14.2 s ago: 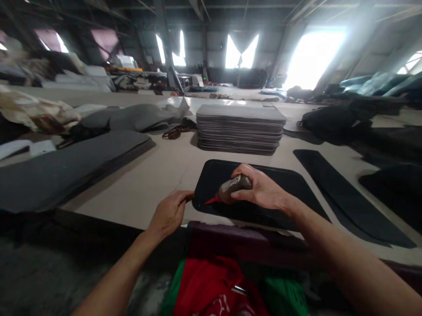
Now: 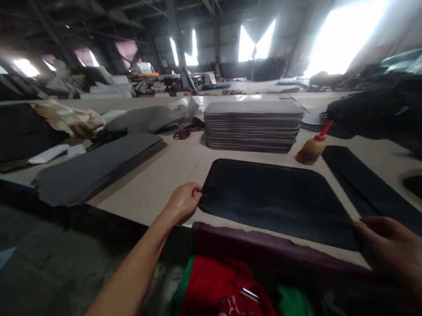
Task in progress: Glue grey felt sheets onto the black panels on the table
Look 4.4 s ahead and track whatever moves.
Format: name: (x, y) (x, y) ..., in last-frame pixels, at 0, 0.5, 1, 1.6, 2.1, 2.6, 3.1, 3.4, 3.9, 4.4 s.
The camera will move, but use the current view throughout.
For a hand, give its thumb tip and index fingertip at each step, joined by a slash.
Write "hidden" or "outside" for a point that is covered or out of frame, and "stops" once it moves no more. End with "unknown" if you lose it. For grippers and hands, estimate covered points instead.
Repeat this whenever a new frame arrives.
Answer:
long black fabric strip: (274, 218) (264, 210) (260, 210) (263, 211) (261, 213) (263, 214) (263, 212) (263, 211) (263, 211) (276, 215)
left hand: (199, 194)/(201, 194) (260, 235)/(257, 200) (238, 235)/(242, 207) (272, 246)/(274, 222) (330, 262)/(335, 238) (331, 262)/(334, 231) (331, 263)/(346, 238) (329, 262)/(340, 226) (330, 263)/(346, 235) (281, 223)/(289, 208)
right hand: (354, 222)/(362, 226) (261, 223)/(262, 200) (284, 242)/(308, 219) (393, 249)/(362, 239) (373, 243)/(346, 235) (375, 240)/(357, 241) (374, 239)/(356, 239) (375, 240)/(357, 239) (379, 242)/(365, 246) (320, 230)/(310, 205)

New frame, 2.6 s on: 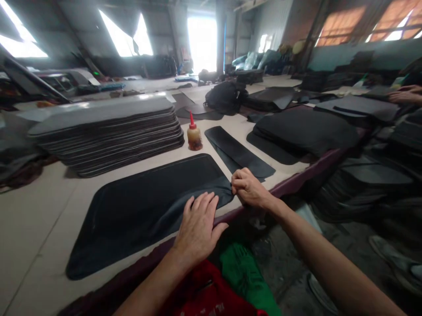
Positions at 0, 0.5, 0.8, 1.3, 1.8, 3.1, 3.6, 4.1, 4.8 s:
glue bottle with red nozzle: (194, 136) (194, 136) (194, 136) (194, 136) (194, 136) (194, 136) hidden hidden (81, 242)
long black fabric strip: (165, 223) (163, 222) (164, 221) (164, 220) (162, 223) (170, 224) (166, 224) (162, 224) (155, 232)
left hand: (223, 222)/(218, 198) (223, 223)/(224, 199) (222, 223)/(218, 193) (222, 224)/(223, 197) (169, 228)/(173, 208) (70, 285)/(81, 262) unknown
right hand: (239, 188)/(232, 194) (239, 187)/(231, 193) (239, 187)/(232, 194) (241, 187)/(236, 195) (198, 211)/(191, 192) (211, 149)/(216, 142) unknown

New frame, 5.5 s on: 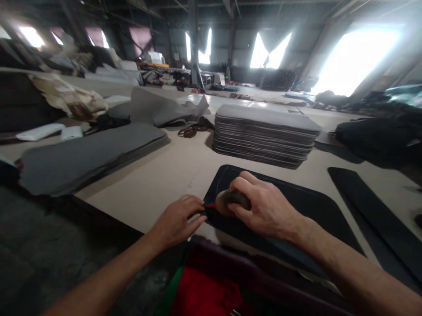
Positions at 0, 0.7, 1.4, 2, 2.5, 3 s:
glue bottle with red nozzle: (229, 203) (228, 204) (228, 205) (226, 204) (265, 212) (336, 236)
right hand: (236, 204)/(234, 198) (235, 204)/(233, 204) (237, 204)/(234, 203) (231, 203)/(230, 203) (271, 211)/(269, 208) (337, 234)/(340, 232)

